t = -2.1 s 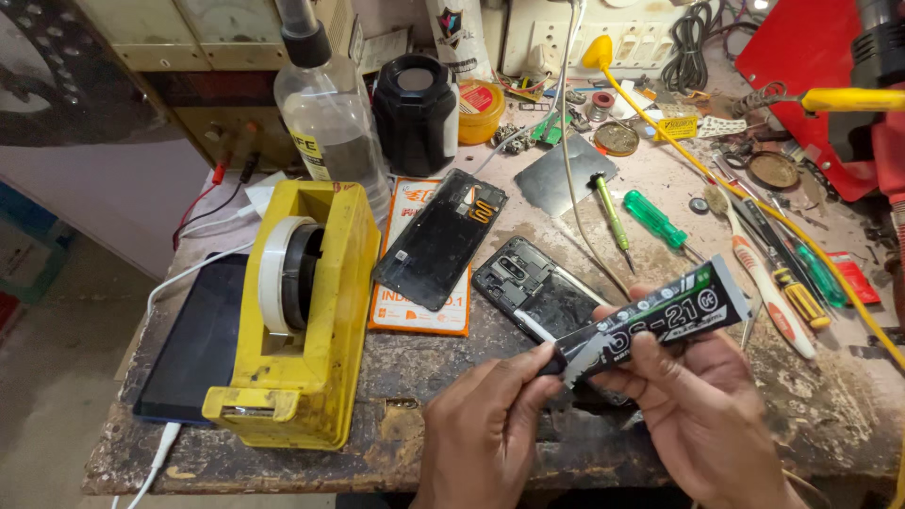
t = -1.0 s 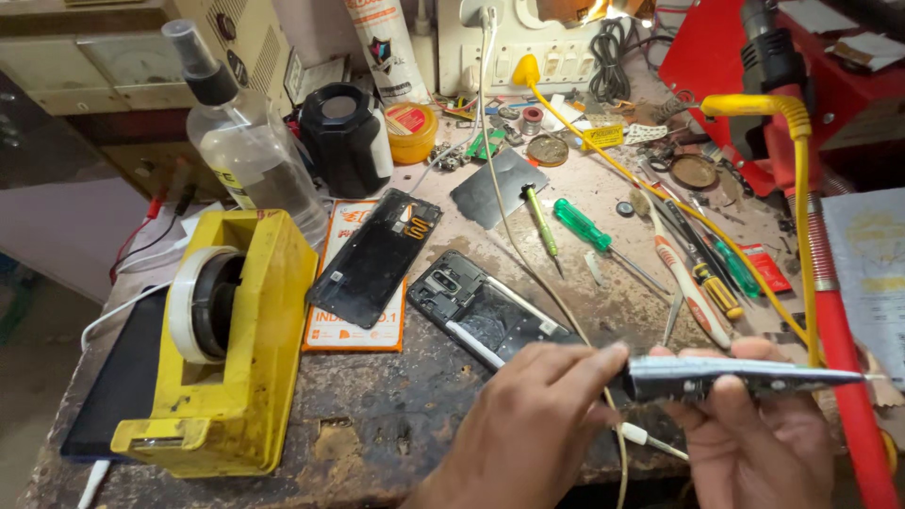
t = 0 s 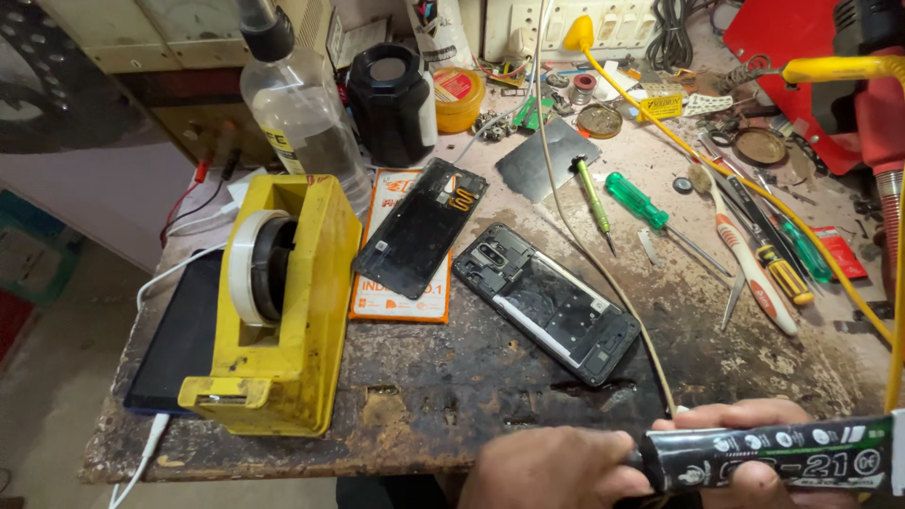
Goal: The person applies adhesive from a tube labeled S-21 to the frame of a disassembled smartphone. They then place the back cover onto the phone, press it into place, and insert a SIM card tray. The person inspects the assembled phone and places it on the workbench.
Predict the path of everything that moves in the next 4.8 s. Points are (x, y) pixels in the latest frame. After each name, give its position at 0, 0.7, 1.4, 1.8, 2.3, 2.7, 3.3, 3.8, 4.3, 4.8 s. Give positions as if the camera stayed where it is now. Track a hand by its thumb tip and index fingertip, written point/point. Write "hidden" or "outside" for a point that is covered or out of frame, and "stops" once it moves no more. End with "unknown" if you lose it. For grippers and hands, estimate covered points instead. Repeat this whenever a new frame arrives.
black S-21 adhesive tube: (771, 457) (718, 226) (539, 215) (539, 212) (562, 195) (559, 197) (569, 188) (586, 183) (604, 191) (637, 205)
left hand: (645, 472)/(621, 450) (581, 398)/(572, 370) (584, 402)/(564, 370) (584, 401)/(563, 366) (586, 400)/(565, 371) (586, 401)/(564, 371) (586, 400)/(563, 373) (587, 402)/(564, 367) (590, 402)/(567, 366) (595, 401)/(570, 370)
right hand: (745, 460)/(722, 414) (671, 243)/(674, 206) (498, 239)/(507, 218) (496, 234)/(506, 214) (517, 218)/(532, 220) (514, 223)/(528, 218) (528, 213)/(543, 213) (543, 204)/(557, 198) (560, 210)/(576, 201) (585, 227)/(599, 231)

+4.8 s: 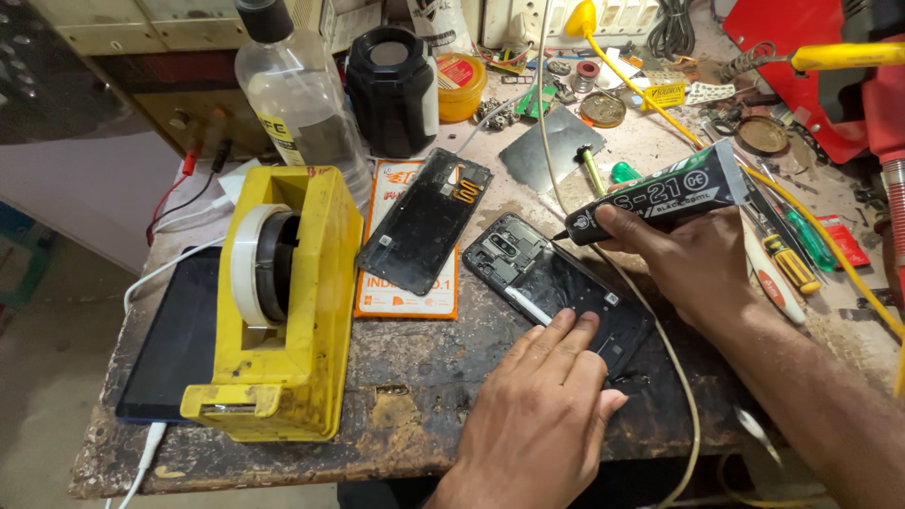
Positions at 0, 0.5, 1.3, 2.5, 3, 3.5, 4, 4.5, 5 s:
black S-21 adhesive tube: (655, 195) (688, 211) (733, 250) (769, 271) (797, 291) (814, 304) (825, 308) (787, 339) (777, 340)
small black tube cap: hidden hidden hidden hidden hidden hidden (529, 427) (557, 399) (556, 403)
long beige cable: (626, 280) (626, 280) (626, 280) (400, 296) (312, 183) (294, 185) stops
left hand: (619, 396)/(591, 365) (621, 397)/(595, 372) (640, 420)/(606, 397) (471, 454)/(454, 442) (409, 465)/(393, 443) (551, 465)/(536, 431) (538, 428)/(529, 417) (570, 409)/(553, 392) (568, 415)/(551, 395)
right hand: (601, 218)/(613, 222) (633, 236)/(643, 237) (677, 267)/(689, 266) (708, 284)/(713, 269) (733, 300)/(740, 286) (741, 316)/(745, 296) (751, 314)/(761, 296) (707, 351)/(718, 327) (701, 351)/(713, 330)

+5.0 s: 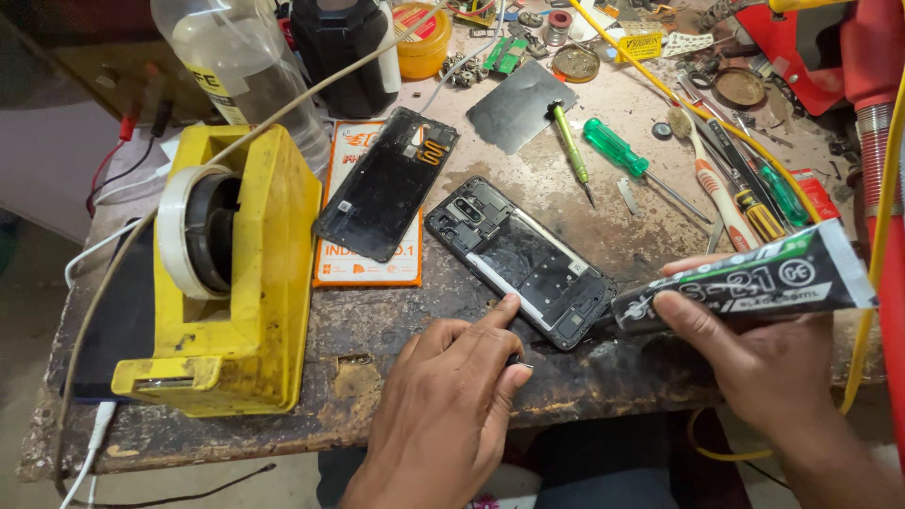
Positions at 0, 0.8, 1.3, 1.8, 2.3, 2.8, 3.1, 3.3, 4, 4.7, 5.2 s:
black S-21 adhesive tube: (738, 286) (679, 282) (657, 259) (620, 230) (596, 210) (569, 194) (557, 186) (546, 180) (515, 152) (483, 129) (493, 114)
small black tube cap: (515, 359) (469, 344) (429, 329) (418, 320) (416, 319) (414, 322) (411, 324) (408, 324) (404, 322) (409, 320) (415, 320)
left hand: (526, 371)/(510, 352) (481, 349)/(472, 336) (440, 329)/(440, 316) (426, 320)/(430, 311) (425, 319)/(429, 313) (418, 322)/(426, 316) (416, 321)/(423, 318) (414, 323)/(421, 320) (409, 319)/(417, 316) (414, 320)/(422, 315) (418, 318)/(428, 317)
right hand: (663, 301)/(676, 279) (614, 303)/(621, 270) (595, 284)/(600, 254) (564, 262)/(570, 234) (540, 243)/(547, 218) (517, 228)/(521, 205) (508, 222)/(514, 200) (497, 216)/(506, 195) (469, 194)/(478, 178) (442, 171)/(454, 164) (447, 152)/(454, 142)

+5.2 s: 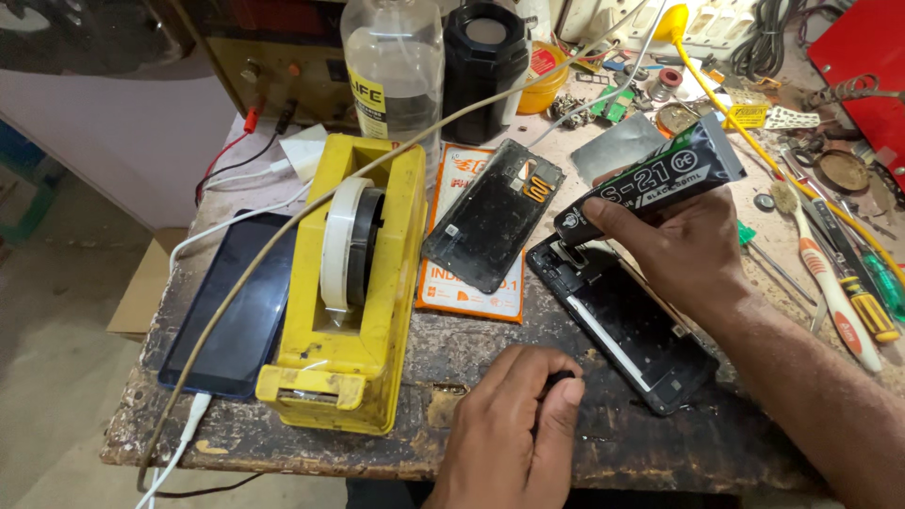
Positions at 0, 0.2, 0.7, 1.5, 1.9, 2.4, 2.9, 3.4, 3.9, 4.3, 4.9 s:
black S-21 adhesive tube: (651, 184) (645, 186) (676, 173) (667, 177) (699, 164) (715, 170) (744, 191) (773, 221) (811, 261) (832, 279) (863, 313)
small black tube cap: (560, 378) (562, 377) (566, 378) (568, 379) (572, 379) (574, 381) (577, 386) (580, 388) (578, 392) (584, 391) (586, 389)
left hand: (571, 377)/(569, 375) (574, 377)/(572, 375) (577, 381)/(574, 378) (583, 376)/(577, 378) (586, 378)/(580, 378) (588, 382)/(583, 375) (593, 387)/(587, 380) (598, 390)/(589, 381) (593, 394)/(586, 381) (602, 395)/(592, 379) (601, 393)/(593, 373)
right hand: (594, 210)/(597, 201) (591, 215)/(596, 203) (616, 202)/(622, 189) (611, 205)/(617, 192) (640, 189)/(646, 175) (659, 199)/(676, 194) (682, 211)/(689, 203) (708, 238)/(710, 232) (742, 274)/(747, 273) (760, 291)/(766, 283) (787, 319)/(800, 302)

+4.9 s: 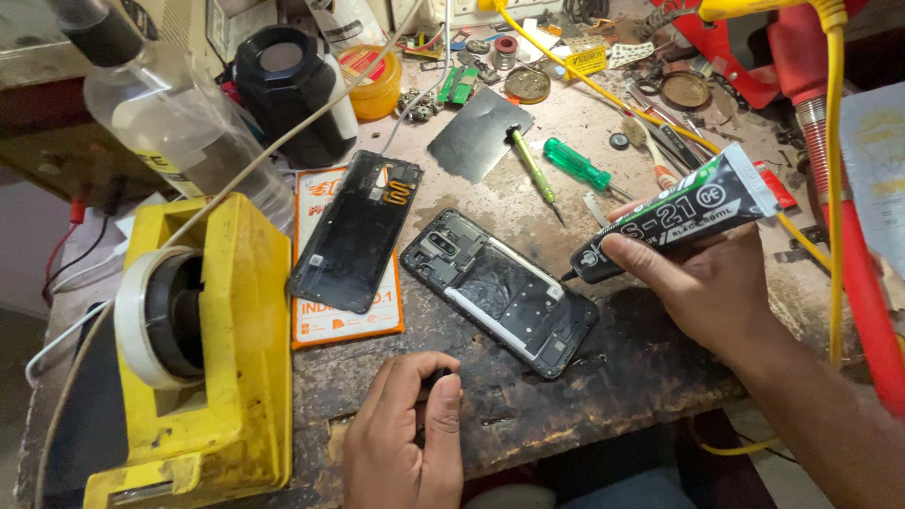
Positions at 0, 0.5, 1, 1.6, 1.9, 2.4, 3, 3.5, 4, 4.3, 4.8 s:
black S-21 adhesive tube: (669, 218) (706, 239) (722, 254) (731, 292) (748, 276) (733, 276) (733, 271) (727, 271) (727, 271) (727, 271) (741, 274)
small black tube cap: (438, 376) (438, 374) (440, 377) (508, 379) (530, 355) (555, 325) (572, 330) stops
left hand: (450, 376)/(445, 358) (450, 374)/(448, 364) (454, 377)/(449, 359) (520, 391)/(508, 358) (550, 365)/(545, 333) (576, 337)/(572, 303) (598, 345)/(598, 308) (598, 345)/(598, 312) (595, 344)/(600, 315) (594, 344)/(601, 315) (592, 343)/(591, 318)
right hand: (612, 244)/(621, 224) (647, 267)/(653, 243) (659, 282)/(664, 255) (691, 306)/(681, 260) (751, 261)/(712, 247) (746, 291)/(680, 254) (761, 285)/(684, 254) (755, 283)/(678, 251) (751, 284)/(676, 248) (752, 283)/(677, 246) (742, 294)/(686, 250)

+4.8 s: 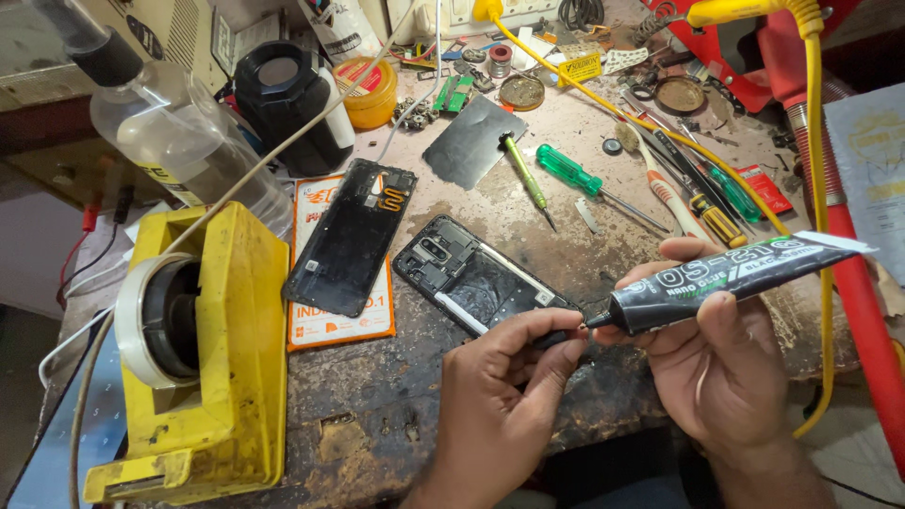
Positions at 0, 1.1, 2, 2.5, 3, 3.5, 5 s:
black S-21 adhesive tube: (724, 279) (724, 282) (725, 280) (725, 282) (732, 281) (732, 281) (725, 311)
small black tube cap: (552, 339) (550, 342) (550, 342) (553, 341) (558, 340) (558, 340) (582, 343)
left hand: (577, 348)/(577, 323) (576, 346)/(576, 328) (577, 352)/(578, 326) (577, 352)/(580, 326) (579, 350)/(580, 319) (577, 349)/(582, 322) (607, 376)/(581, 317)
right hand: (723, 299)/(672, 254) (722, 301)/(669, 249) (722, 301)/(669, 243) (723, 303)/(668, 245) (729, 302)/(676, 244) (733, 300)/(676, 243) (706, 351)/(669, 287)

